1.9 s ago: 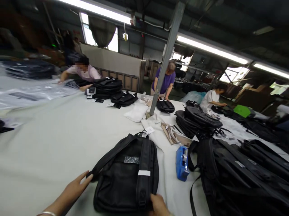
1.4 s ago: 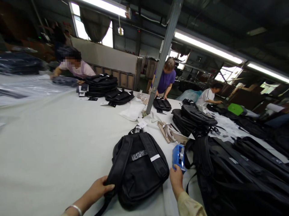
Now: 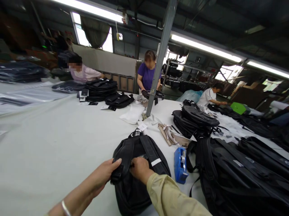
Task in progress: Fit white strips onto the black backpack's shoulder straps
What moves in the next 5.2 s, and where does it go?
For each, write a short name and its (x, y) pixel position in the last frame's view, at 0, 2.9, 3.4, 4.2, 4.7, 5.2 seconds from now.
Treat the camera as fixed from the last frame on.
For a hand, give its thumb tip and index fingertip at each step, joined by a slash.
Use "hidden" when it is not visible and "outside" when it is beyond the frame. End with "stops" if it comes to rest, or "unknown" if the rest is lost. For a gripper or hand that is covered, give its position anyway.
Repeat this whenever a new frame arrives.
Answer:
black backpack: (139, 176) (140, 142) (140, 150) (137, 171) (135, 169) (135, 168)
white strip with tan backing: hidden hidden (156, 141) (128, 195) (132, 193) (120, 183)
right hand: (131, 168)/(132, 166) (169, 130)/(167, 132) (162, 144)/(160, 146) (120, 184)/(119, 184) (119, 184)/(121, 185) (129, 183)/(126, 181)

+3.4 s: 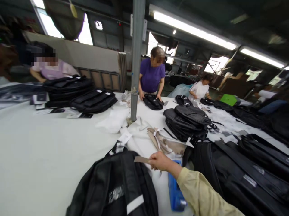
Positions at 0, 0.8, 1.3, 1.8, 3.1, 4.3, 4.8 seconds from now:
black backpack: (121, 173) outside outside outside outside hidden outside
white strip with tan backing: (142, 160) outside outside outside outside hidden outside
right hand: (150, 163)/(149, 166) outside outside outside outside unknown

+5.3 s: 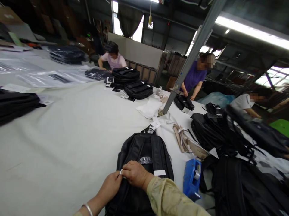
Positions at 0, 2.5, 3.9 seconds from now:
right hand: (122, 177)/(121, 176) (182, 197)/(182, 203) (129, 177)/(135, 179)

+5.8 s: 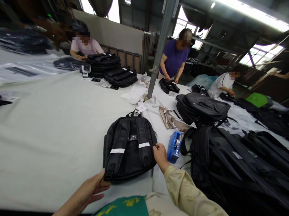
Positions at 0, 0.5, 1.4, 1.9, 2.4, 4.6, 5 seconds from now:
black backpack: (130, 148) (131, 144) (129, 141) (127, 140) (127, 140) (128, 141) (130, 140)
right hand: (150, 148)/(151, 147) (148, 154)/(147, 158) (132, 166)/(131, 163) (131, 164)/(127, 158) (116, 163)/(112, 158) (120, 176)/(115, 167) (116, 176)/(113, 166)

